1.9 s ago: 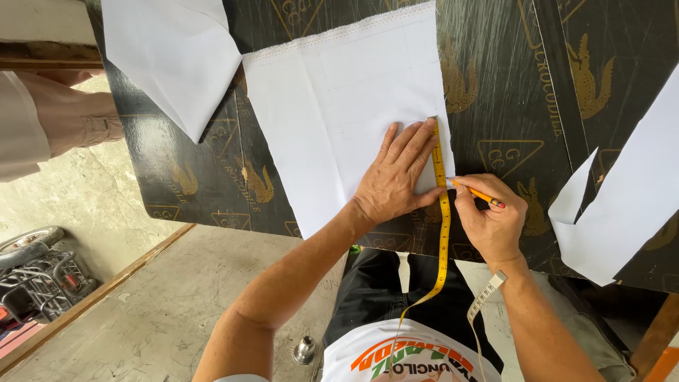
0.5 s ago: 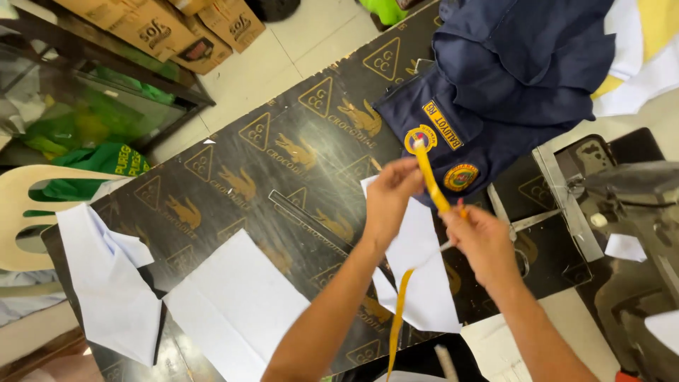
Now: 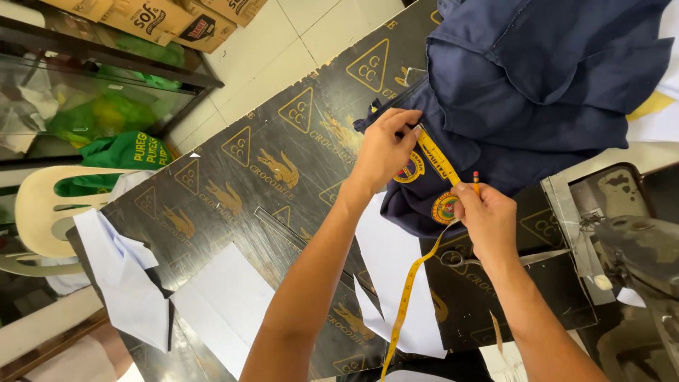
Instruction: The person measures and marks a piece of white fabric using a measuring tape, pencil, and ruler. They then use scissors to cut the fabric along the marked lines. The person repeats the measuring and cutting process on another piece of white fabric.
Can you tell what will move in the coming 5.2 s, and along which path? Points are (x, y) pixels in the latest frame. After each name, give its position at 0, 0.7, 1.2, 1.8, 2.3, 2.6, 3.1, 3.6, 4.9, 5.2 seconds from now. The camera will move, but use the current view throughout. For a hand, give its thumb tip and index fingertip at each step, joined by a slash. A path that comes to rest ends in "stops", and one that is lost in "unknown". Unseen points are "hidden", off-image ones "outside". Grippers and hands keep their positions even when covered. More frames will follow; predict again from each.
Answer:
square white fabric piece: (225, 308) (225, 308) (225, 308) (225, 308) (225, 308) (227, 320) (213, 330) stops
yellow measuring tape: (451, 180) (450, 174) (451, 172) (452, 180) (359, 294) (308, 355) (247, 308) (243, 306) (256, 323) (257, 322)
orange pencil: (476, 184) (475, 181) (474, 182) (475, 182) (382, 265) (328, 313) (257, 313) (257, 309) (276, 336) (278, 335)
left hand: (417, 128)/(419, 112) (417, 121)/(410, 116) (422, 120)/(417, 112) (426, 121)/(423, 120) (360, 234)/(354, 220) (244, 328)/(235, 320) (220, 305)/(216, 296) (232, 299)/(231, 287) (249, 308)/(232, 287) (251, 309)/(232, 286)

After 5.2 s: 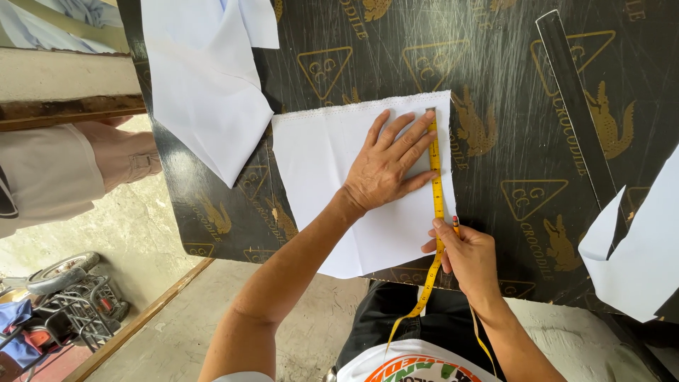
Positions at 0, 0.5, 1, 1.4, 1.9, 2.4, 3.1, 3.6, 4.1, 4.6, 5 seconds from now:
yellow measuring tape: (438, 197) (438, 199) (440, 203) (440, 203) (442, 203) (442, 204) (446, 258) (450, 264) (452, 271) stops
orange pencil: (456, 226) (456, 227) (457, 228) (458, 228) (460, 228) (462, 227) (463, 290) (467, 294) (505, 313) (525, 276) (496, 256)
left hand: (440, 175)/(438, 129) (439, 174)/(439, 130) (441, 176)/(439, 130) (434, 169)/(440, 131) (428, 162)/(441, 130) (422, 156)/(441, 130) (439, 233)/(442, 204) (450, 238)/(449, 212) stops
right hand: (435, 222)/(429, 234) (435, 224)/(429, 236) (437, 224)/(429, 235) (439, 225)/(430, 235) (440, 223)/(432, 234) (439, 224)/(431, 233) (443, 284)/(436, 291) (449, 289)/(440, 298) (484, 305)/(480, 305) (533, 259)/(496, 254) (477, 243)/(476, 237)

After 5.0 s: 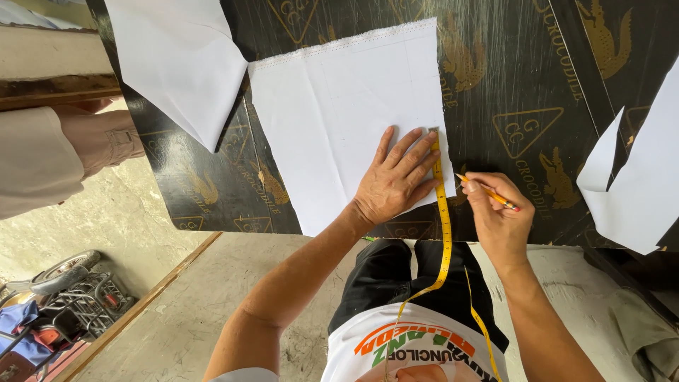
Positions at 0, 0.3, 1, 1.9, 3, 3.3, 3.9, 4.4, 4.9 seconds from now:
square white fabric piece: (350, 124) (350, 124) (350, 124) (357, 131) (365, 128) stops
yellow measuring tape: (445, 214) (444, 216) (445, 217) (409, 225) (373, 217) stops
orange pencil: (488, 192) (478, 200) (474, 203) (460, 217) (454, 205) (461, 204) (448, 216) (450, 213) (452, 211)
left hand: (440, 181)/(440, 151) (447, 195)/(441, 150) (447, 196)/(440, 150) (400, 197)/(383, 162) (376, 196)/(368, 161) (376, 197)/(368, 163) (381, 200)/(375, 166) stops
right hand: (467, 181)/(466, 175) (459, 189)/(457, 187) (457, 192)/(452, 189) (448, 199)/(447, 180) (439, 187)/(439, 167) (445, 188)/(445, 168) (434, 194)/(430, 175) (434, 194)/(432, 174) (437, 192)/(435, 171)

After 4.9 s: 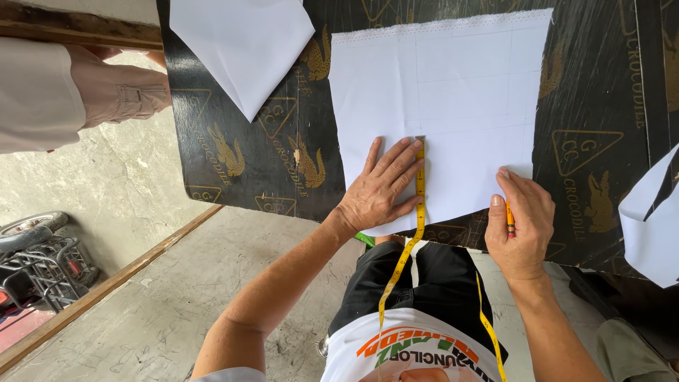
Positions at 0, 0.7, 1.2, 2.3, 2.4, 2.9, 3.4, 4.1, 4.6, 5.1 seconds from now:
yellow measuring tape: (420, 215) (421, 224) (421, 224) (423, 225) (422, 225) (421, 223) (424, 222) (453, 214) (535, 207) (540, 197)
orange pencil: (509, 216) (452, 216) (452, 211) (474, 190) (457, 182) (454, 180) (513, 187) (532, 216) (545, 236) (554, 223)
left hand: (423, 198)/(426, 159) (424, 214)/(425, 157) (424, 214)/(426, 157) (428, 216)/(426, 157) (428, 216)/(425, 156) (427, 214)/(424, 155) (429, 214)/(427, 156) (498, 157)/(514, 123) (559, 148)/(550, 143) (544, 178)/(551, 149)
right hand: (494, 196)/(497, 174) (436, 207)/(433, 204) (435, 201)/(433, 197) (458, 181)/(451, 174) (441, 173)/(440, 168) (438, 169)/(436, 167) (488, 168)/(478, 176) (515, 229)/(510, 220) (518, 221)/(505, 218) (531, 211)/(514, 218)

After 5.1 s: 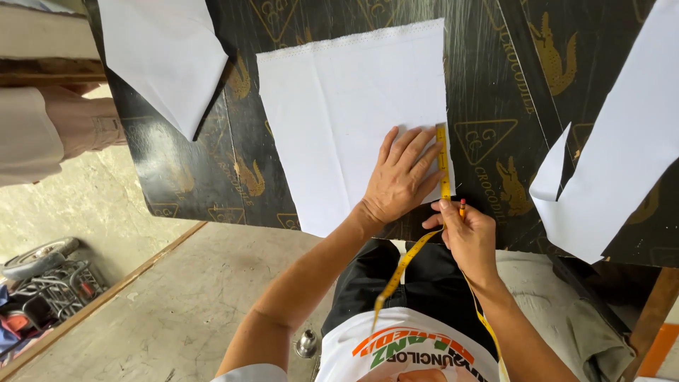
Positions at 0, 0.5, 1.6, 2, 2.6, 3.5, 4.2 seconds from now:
yellow measuring tape: (445, 189) (445, 185) (440, 215) (441, 216) (444, 213) (442, 210) (442, 203)
orange pencil: (463, 211) (463, 209) (456, 265) (466, 261) (527, 192) (476, 167) (567, 65)
long black ruler: (533, 66) (533, 66) (533, 66) (533, 66) (533, 66) (533, 66) (526, 13)
left hand: (445, 170)/(441, 143) (444, 169)/(441, 142) (443, 198)/(438, 141) (441, 194)/(438, 144) (447, 195)/(439, 143) (443, 194)/(442, 140) (372, 117)/(346, 74)
right hand: (440, 202)/(430, 210) (442, 202)/(431, 209) (439, 262)/(435, 270) (450, 256)/(450, 259) (513, 182)/(501, 179) (458, 158)/(455, 156) (540, 86)/(563, 69)

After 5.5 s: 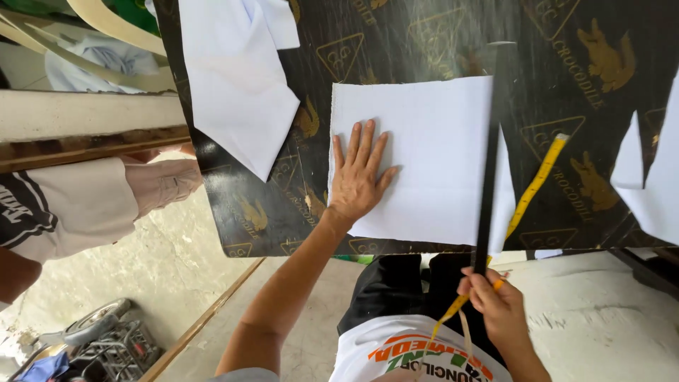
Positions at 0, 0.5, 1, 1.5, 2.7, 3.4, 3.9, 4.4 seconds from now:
yellow measuring tape: (527, 196) (527, 196) (527, 196) (527, 196) (527, 196) (527, 196) (503, 255) (489, 282)
orange pencil: (499, 282) (470, 278) (452, 265) (451, 262) (465, 105) (450, 251) hidden hidden
long black ruler: (490, 164) (448, 176) (434, 164) (432, 164) (436, 162) (436, 168) (445, 163) (466, 157)
left hand: (397, 168)/(386, 133) (416, 154)/(411, 124) (438, 160)/(439, 113) (440, 162)/(434, 112) (442, 163)/(440, 110) (441, 171)/(440, 114) (464, 251)/(442, 259) (466, 287)/(460, 282)
right hand: (477, 280)/(462, 275) (450, 275)/(439, 272) (433, 264)/(422, 257) (433, 261)/(420, 261) (454, 101)/(457, 88) (453, 233)/(458, 250) (478, 271)/(481, 280) (486, 250)/(506, 229)

